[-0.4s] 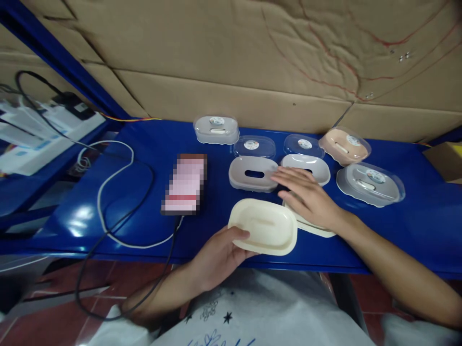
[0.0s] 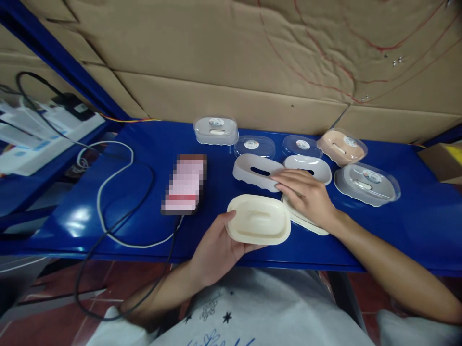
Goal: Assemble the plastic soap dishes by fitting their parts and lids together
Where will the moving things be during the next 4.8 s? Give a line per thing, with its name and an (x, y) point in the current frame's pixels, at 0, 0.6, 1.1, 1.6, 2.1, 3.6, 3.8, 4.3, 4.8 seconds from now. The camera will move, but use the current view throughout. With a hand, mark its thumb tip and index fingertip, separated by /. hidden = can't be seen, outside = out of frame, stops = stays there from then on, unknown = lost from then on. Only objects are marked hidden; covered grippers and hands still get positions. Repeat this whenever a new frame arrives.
cream soap dish base: (258, 220) (247, 207) (245, 206) (248, 208) (250, 210) hidden hidden hidden hidden
gray slotted soap dish tray: (258, 172) (246, 206) (245, 206) (248, 208) (250, 209) (249, 214) (249, 215) (252, 221) (255, 231)
clear lid with sticker: (255, 146) (255, 146) (255, 146) (255, 146) (255, 146) (250, 208) (250, 209) (251, 217) (255, 216)
left hand: (236, 209)/(256, 207) (212, 198)/(246, 195) (220, 201)/(240, 190) (223, 201)/(241, 191) (224, 202)/(243, 194) (225, 203)/(249, 195) (228, 206)/(247, 194) (223, 218)/(242, 196) (223, 199)/(255, 208)
right hand: (278, 189)/(267, 181) (281, 226)/(264, 229) (282, 224)/(267, 218) (304, 207)/(295, 184) (302, 184)/(295, 173) (267, 231)/(255, 195) (267, 234)/(254, 196) (267, 253)/(265, 192) (276, 234)/(267, 208)

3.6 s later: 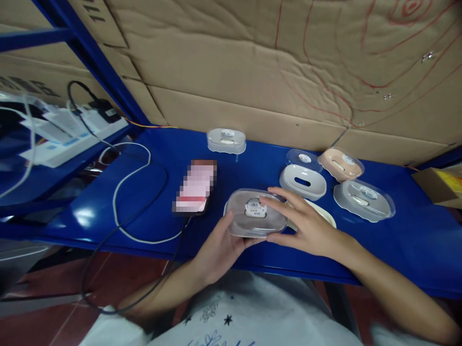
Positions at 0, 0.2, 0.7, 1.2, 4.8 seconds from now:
gray slotted soap dish tray: (255, 217) (255, 218) (258, 223) (261, 232) (264, 150)
clear lid with sticker: (256, 211) (256, 213) (258, 219) (262, 218) (264, 144)
cream soap dish base: (320, 213) (320, 213) (320, 213) (320, 213) (303, 215)
left hand: (234, 206)/(255, 201) (236, 209)/(252, 200) (232, 219)/(248, 201) (232, 203)/(260, 213) unknown
right hand: (269, 237)/(260, 201) (269, 239)/(260, 202) (269, 257)/(271, 198) (278, 239)/(273, 211) (305, 238)/(299, 208)

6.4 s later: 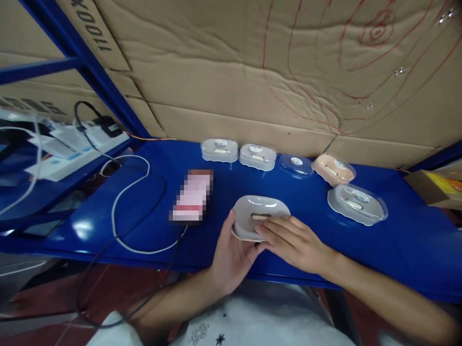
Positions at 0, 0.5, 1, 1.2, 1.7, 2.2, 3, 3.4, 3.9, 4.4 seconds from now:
gray slotted soap dish tray: (261, 217) (264, 222) (266, 224) (267, 224) (262, 223) (261, 224) (266, 227) (268, 208) (289, 171) (293, 171)
clear lid with sticker: (295, 164) (295, 164) (296, 178) (291, 180) (263, 216) (261, 217) (265, 221) (263, 199) (288, 164) (292, 164)
left hand: (237, 210)/(257, 209) (240, 210)/(256, 209) (243, 212)/(256, 210) (243, 211)/(259, 209) (238, 210)/(262, 208) (239, 209)/(261, 207) (244, 213)/(260, 210) (244, 211)/(263, 209) (255, 219)/(268, 220) (261, 225)/(268, 231)
right hand: (267, 243)/(255, 229) (295, 188)/(297, 166) (289, 189)/(298, 169) (290, 197)/(292, 175) (273, 245)/(265, 209) (271, 246)/(264, 211) (280, 248)/(272, 213) (283, 224)/(276, 200) (302, 185)/(295, 165) unknown

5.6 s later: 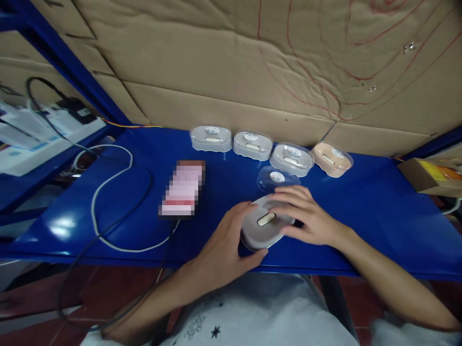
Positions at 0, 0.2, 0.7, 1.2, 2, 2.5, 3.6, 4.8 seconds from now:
gray slotted soap dish tray: (266, 222) (262, 222) (280, 202) (278, 198) (276, 198) (261, 220) (264, 225) (261, 221)
clear lid with sticker: (278, 180) (278, 180) (278, 180) (278, 180) (278, 180) (278, 180) (271, 212) (264, 214)
cream soap dish base: (265, 222) (256, 241) (271, 260) (269, 247) (275, 254) (260, 222) (264, 224) hidden
left hand: (264, 249)/(259, 207) (264, 251)/(258, 207) (263, 283)/(281, 245) (267, 281)/(275, 229) (259, 233)/(268, 234) (237, 206)/(256, 207) (240, 206)/(257, 208) (235, 205)/(253, 205)
right hand: (278, 230)/(267, 208) (271, 250)/(261, 224) (281, 224)/(277, 205) (282, 263)/(266, 216) (283, 217)/(274, 202) (277, 246)/(264, 231) (286, 239)/(274, 201) (276, 251)/(265, 208)

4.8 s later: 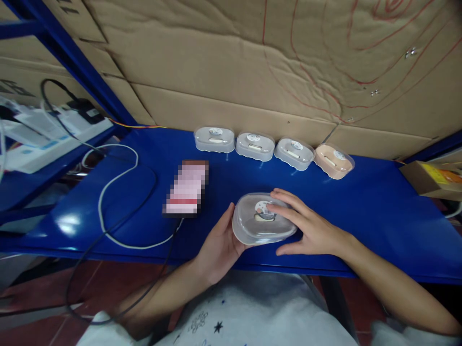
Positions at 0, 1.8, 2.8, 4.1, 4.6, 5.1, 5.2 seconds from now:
gray slotted soap dish tray: (263, 221) (276, 171) stops
clear lid with sticker: (266, 213) (277, 165) stops
peach slotted soap dish tray: (334, 162) (333, 168) (272, 236) (283, 232) (277, 228) (269, 218) (269, 218)
clear lid with sticker: (336, 157) (337, 162) (280, 199) (263, 194) stops
cream soap dish base: hidden hidden (272, 233) (267, 256) (251, 276) (246, 276) (249, 269)
left hand: (237, 205)/(255, 205) (253, 231)/(263, 217) (263, 267)/(272, 223) (263, 269)/(252, 210) (232, 299)/(244, 249) (219, 318)/(226, 242) (223, 313)/(227, 231)
right hand: (278, 250)/(267, 208) (327, 174)/(345, 158) (295, 220)/(281, 188) (290, 261)/(274, 214) (279, 254)/(266, 219) (283, 297)/(262, 239) (279, 305)/(258, 259)

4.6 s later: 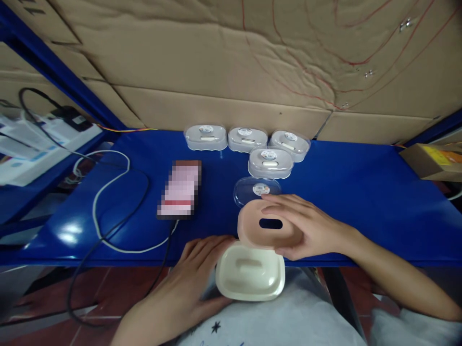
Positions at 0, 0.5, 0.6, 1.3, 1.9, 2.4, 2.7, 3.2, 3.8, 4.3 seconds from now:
peach slotted soap dish tray: (270, 224) (261, 215) (261, 215) (284, 221) (267, 216) (234, 225) (207, 215) (241, 223) stops
clear lid with sticker: (257, 190) (257, 190) (257, 190) (257, 190) (257, 190) (257, 190) (258, 193) (251, 213) (248, 214) (248, 216)
cream soap dish base: (250, 272) (242, 273) (244, 267) (209, 220) (215, 239) (211, 222) (209, 214) (243, 219) hidden hidden
left hand: (231, 296)/(241, 246) (218, 315)/(220, 241) (219, 311)/(220, 230) (178, 220)/(188, 197) (219, 241)/(239, 217) (211, 220)/(225, 202) (173, 214)/(183, 198) (213, 211)/(237, 209) (222, 211)/(241, 203) (219, 211)/(239, 200)
right hand: (276, 249)/(261, 215) (279, 292)/(255, 236) (276, 300)/(252, 256) (276, 239)/(266, 208) (199, 285)/(198, 215) (249, 263)/(230, 215) (264, 214)/(256, 190) (266, 225)/(254, 192) (258, 239)/(246, 207) (259, 246)/(242, 214)

